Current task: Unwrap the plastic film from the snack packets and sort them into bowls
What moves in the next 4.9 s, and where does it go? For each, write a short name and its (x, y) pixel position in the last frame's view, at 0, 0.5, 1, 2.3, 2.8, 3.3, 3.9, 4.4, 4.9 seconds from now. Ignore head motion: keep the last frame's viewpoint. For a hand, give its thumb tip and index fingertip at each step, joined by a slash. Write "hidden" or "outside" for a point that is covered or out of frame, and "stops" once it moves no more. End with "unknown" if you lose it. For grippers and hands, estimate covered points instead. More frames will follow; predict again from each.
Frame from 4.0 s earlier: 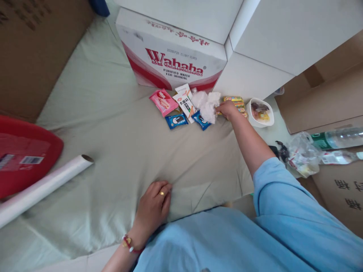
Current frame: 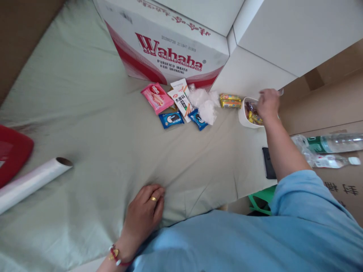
white plastic bowl: (251, 114) (251, 114) (251, 114) hidden (246, 113) (241, 113) (236, 111) (239, 115) (239, 115)
bunch of yellow-orange snack packets: (230, 100) (229, 105) (267, 92) (241, 111) stops
clear plastic film sheet: (207, 112) (207, 112) (207, 112) (207, 112) (207, 112) (207, 112) (207, 112) (207, 110) (207, 146)
left hand: (161, 194)/(166, 192) (161, 195)/(166, 193) (161, 194)/(166, 192) (161, 195)/(166, 192) (161, 195)/(166, 192) (161, 195)/(166, 192) (162, 195)/(167, 193) (177, 164)/(178, 162) (182, 164)/(180, 149)
right hand: (259, 97)/(257, 94) (228, 106)/(229, 103) (270, 94)/(274, 90) unknown

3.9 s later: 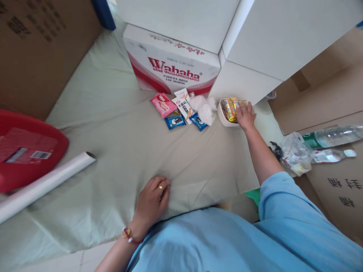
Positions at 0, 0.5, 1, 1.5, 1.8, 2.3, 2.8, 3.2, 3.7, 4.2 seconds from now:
clear plastic film sheet: (206, 113) (206, 113) (206, 142) (178, 140) (182, 144) (185, 148) (188, 159) (193, 157) (189, 150) (193, 153)
crumpled plastic film piece: hidden hidden hidden (228, 126) (213, 109) stops
left hand: (167, 186)/(172, 185) (180, 156)/(181, 155) (184, 155)/(183, 145) (173, 144)/(172, 147) (175, 146)/(176, 149) (181, 153)/(181, 153) (184, 160)/(180, 161) (186, 162)/(184, 156) (177, 147)/(175, 157) (187, 162)/(184, 153)
right hand: (238, 107)/(241, 103) (209, 107)/(210, 109) (212, 139)/(216, 144) (233, 123)/(234, 129) (204, 131)/(207, 122) (192, 149)/(192, 149) (190, 155)/(192, 158) (200, 148)/(203, 154) (198, 152)/(200, 154) (203, 153)/(206, 154)

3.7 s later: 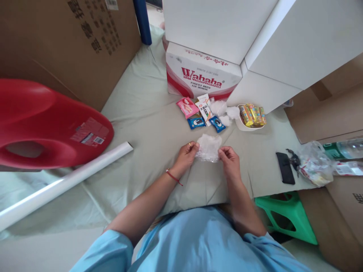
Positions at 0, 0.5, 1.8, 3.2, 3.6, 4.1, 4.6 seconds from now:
clear plastic film sheet: (209, 148) (212, 151) (210, 150) (210, 149) (206, 153) (218, 150) (216, 149)
left hand: (200, 144)/(196, 153) (208, 158)/(205, 150) (203, 154)/(200, 136) (191, 141)/(196, 147) (197, 145)/(194, 148) (190, 141)/(185, 144) (206, 154)/(200, 158)
right hand: (218, 150)/(219, 152) (223, 151)/(224, 153) (219, 161)/(220, 162) (237, 152)/(236, 149) (220, 154)/(218, 154) (238, 152)/(237, 157) (242, 157)/(242, 159)

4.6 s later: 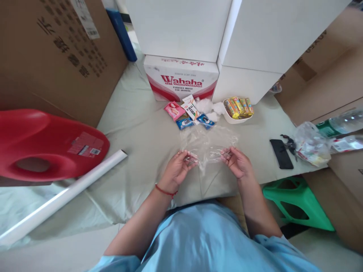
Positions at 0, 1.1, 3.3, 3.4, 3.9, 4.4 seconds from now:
clear plastic film sheet: (208, 145) (218, 143) hidden (191, 160) (185, 151) (186, 154)
left hand: (192, 150)/(188, 154) (175, 159)/(183, 146) unknown
right hand: (228, 148)/(231, 150) (204, 158)/(201, 145) (170, 225)/(160, 228) (170, 229)/(159, 234) (180, 180)/(172, 177) (188, 178)/(179, 171)

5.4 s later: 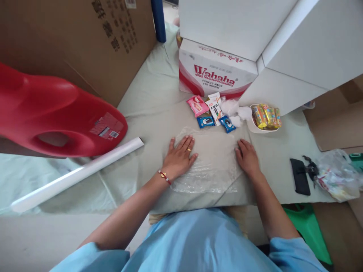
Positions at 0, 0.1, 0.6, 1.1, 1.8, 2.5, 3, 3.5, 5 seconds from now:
clear plastic film sheet: (206, 161) (206, 161) (204, 162) (204, 162) (204, 162) (204, 162) (204, 157) (202, 149) (200, 158)
yellow snack packet with white oval label: (205, 113) (205, 113) (200, 110) (221, 101) (205, 153) (210, 159) (210, 159) (210, 159) (204, 160)
left hand: (195, 153)/(194, 139) (195, 153)/(195, 139) (195, 153)/(195, 139) (195, 153)/(195, 140) (194, 151)/(195, 139) (184, 169)/(190, 155) (174, 165)/(174, 165) (170, 145)/(170, 140) (176, 144)/(176, 141)
right hand: (235, 147)/(234, 139) (235, 144)/(233, 138) (202, 111)/(202, 107) (226, 107)/(225, 102) (210, 158)/(205, 149) (220, 185)/(218, 167) (232, 174)/(227, 174) (226, 149)/(222, 147) (206, 165)/(198, 163)

